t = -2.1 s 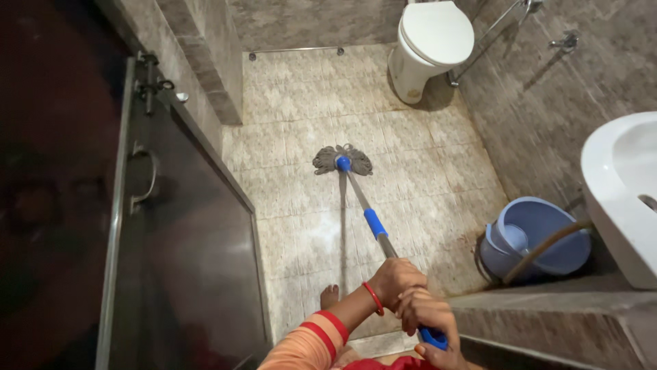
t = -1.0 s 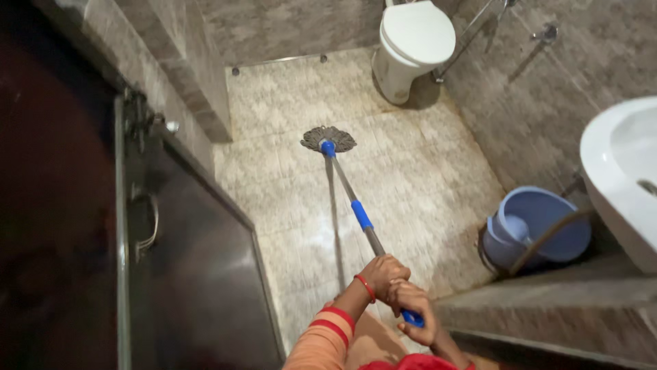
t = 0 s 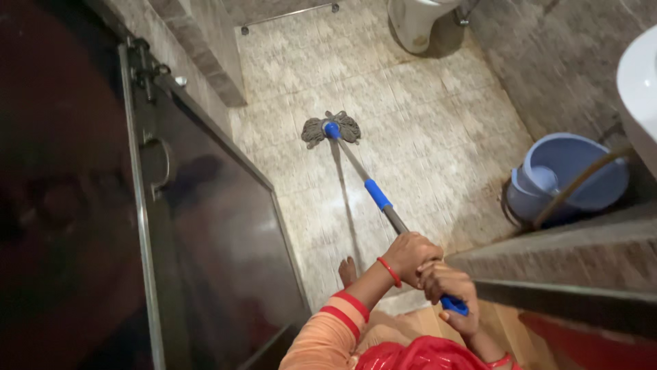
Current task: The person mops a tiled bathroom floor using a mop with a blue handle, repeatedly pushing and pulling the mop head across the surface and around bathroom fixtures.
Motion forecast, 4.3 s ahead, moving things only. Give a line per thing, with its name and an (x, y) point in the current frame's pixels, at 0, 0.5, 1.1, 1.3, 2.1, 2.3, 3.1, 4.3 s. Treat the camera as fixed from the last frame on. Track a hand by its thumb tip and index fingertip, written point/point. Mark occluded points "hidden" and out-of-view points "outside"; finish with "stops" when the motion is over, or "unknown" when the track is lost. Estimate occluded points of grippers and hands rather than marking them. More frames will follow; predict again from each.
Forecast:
string mop with blue and steel handle: (376, 193) (346, 118) (364, 175) (381, 212) (360, 176) (341, 147) (347, 189) (354, 152)
left hand: (428, 280)/(431, 263) (390, 195)/(388, 183) (416, 248)/(414, 237) (444, 284)/(439, 274) (428, 248)/(426, 239) (403, 215)/(398, 209) (390, 250)/(387, 238) (394, 222)/(390, 214)
right hand: (443, 315)/(437, 303) (386, 196)/(387, 196) (423, 276)/(424, 266) (464, 331)/(460, 316) (442, 280)/(440, 275) (397, 236)/(404, 234) (392, 289)/(396, 281) (388, 251)/(394, 246)

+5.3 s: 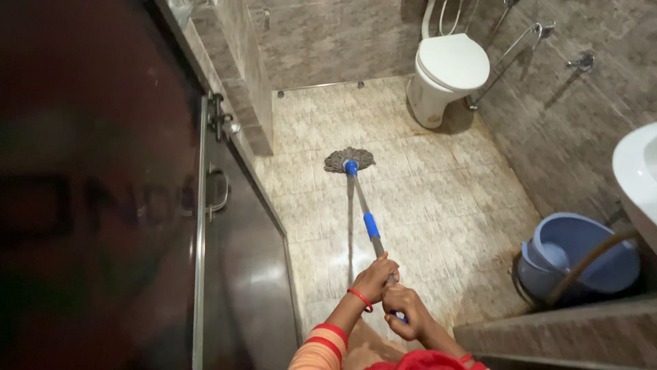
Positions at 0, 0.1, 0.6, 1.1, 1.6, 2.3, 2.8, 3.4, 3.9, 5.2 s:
string mop with blue and steel handle: (371, 224) (375, 238) (410, 328) (396, 265) (378, 183) (402, 241) (443, 327) (421, 236) (410, 173) (462, 269)
left hand: (395, 282)/(394, 274) (400, 295)/(400, 289) outside (437, 345)/(431, 335) (399, 253)/(400, 243) (429, 320)/(427, 309) outside (449, 331)/(449, 319) (419, 243)/(426, 237) outside/(485, 353)
right hand: (391, 322)/(396, 314) (397, 341)/(402, 334) outside outside (390, 270)/(397, 262) (424, 356)/(430, 347) outside (444, 360)/(451, 354) (414, 252)/(421, 247) outside

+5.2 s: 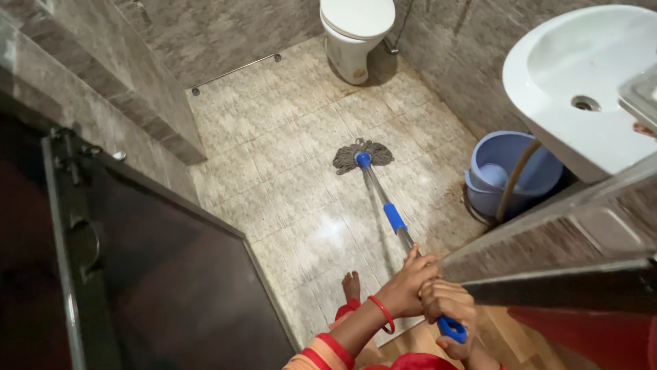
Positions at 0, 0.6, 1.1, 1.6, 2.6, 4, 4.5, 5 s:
string mop with blue and steel handle: (393, 216) (358, 114) (368, 144) (405, 222) (391, 129) (435, 243) (415, 167) (409, 155)
left hand: (436, 306)/(436, 282) (384, 184)/(384, 174) (391, 209)/(391, 204) (434, 298)/(434, 278) (401, 204)/(405, 192) (455, 330)/(458, 315) (423, 242)/(426, 235) (412, 222)/(410, 219)
right hand: (440, 342)/(434, 320) (363, 182)/(372, 176) (376, 224)/(381, 214) (427, 333)/(433, 323) (384, 203)/(391, 193) outside/(455, 358) (412, 258)/(418, 249) (393, 242)/(403, 232)

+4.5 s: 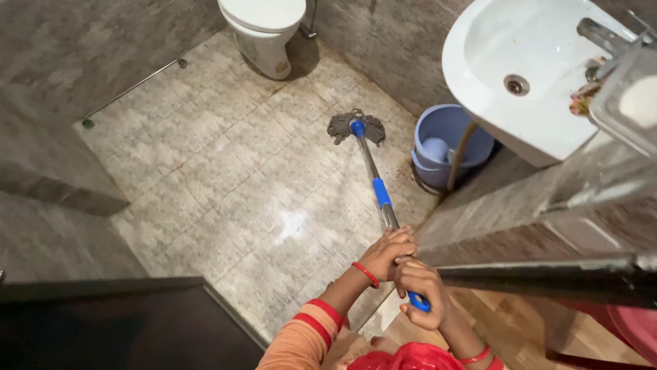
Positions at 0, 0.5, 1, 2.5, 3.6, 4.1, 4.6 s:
string mop with blue and steel handle: (381, 191) (371, 174) (423, 279) (378, 185) (421, 306) (370, 219) (377, 257)
left hand: (408, 265)/(409, 257) (390, 244)/(388, 240) (452, 354)/(449, 350) (409, 269)/(404, 262) outside (417, 305)/(418, 291) (428, 338)/(426, 325)
right hand: (406, 312)/(409, 296) (379, 285)/(387, 269) outside (400, 308)/(407, 299) outside (412, 356)/(415, 340) outside

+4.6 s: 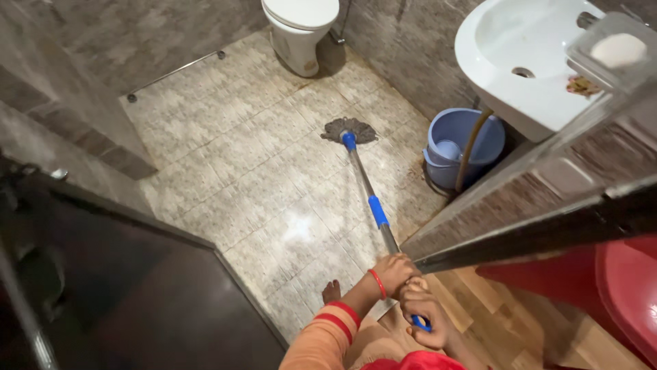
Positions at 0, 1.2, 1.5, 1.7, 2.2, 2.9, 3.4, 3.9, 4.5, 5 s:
string mop with blue and steel handle: (377, 211) (389, 224) (367, 212) (375, 224) (442, 298) (406, 256) (335, 213) (382, 279) (438, 364) (349, 276)
left hand: (415, 293)/(414, 282) (459, 313)/(462, 295) (419, 288)/(414, 277) (430, 293)/(424, 282) (514, 350)/(511, 339) (506, 312)/(501, 298) (406, 268)/(398, 259) (461, 333)/(451, 322) outside (436, 332)/(430, 324)
right hand: (411, 335)/(416, 320) (471, 339)/(470, 334) (432, 328)/(426, 315) (448, 340)/(443, 327) outside outside/(556, 356) (420, 300)/(422, 295) outside outside outside

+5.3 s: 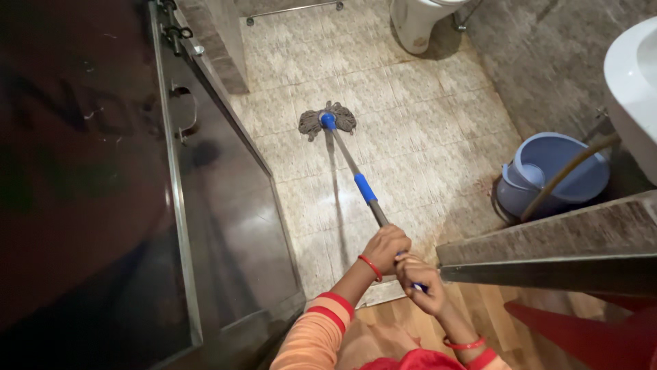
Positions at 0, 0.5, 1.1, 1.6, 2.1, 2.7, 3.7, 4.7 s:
string mop with blue and steel handle: (364, 187) (369, 228) (391, 268) (349, 162) (335, 127) (380, 200) (344, 97) (389, 182)
left hand: (406, 258)/(402, 252) (408, 294)/(411, 283) (451, 361)/(441, 344) (392, 253)/(384, 241) (367, 203)/(366, 191) (434, 281)/(432, 267) (382, 173)/(378, 162) (447, 267)/(445, 246)
right hand: (408, 292)/(414, 290) (411, 342)/(416, 342) outside (374, 271)/(381, 267) (352, 215)/(355, 213) (426, 309)/(431, 308) (365, 170)/(373, 173) (448, 288)/(451, 286)

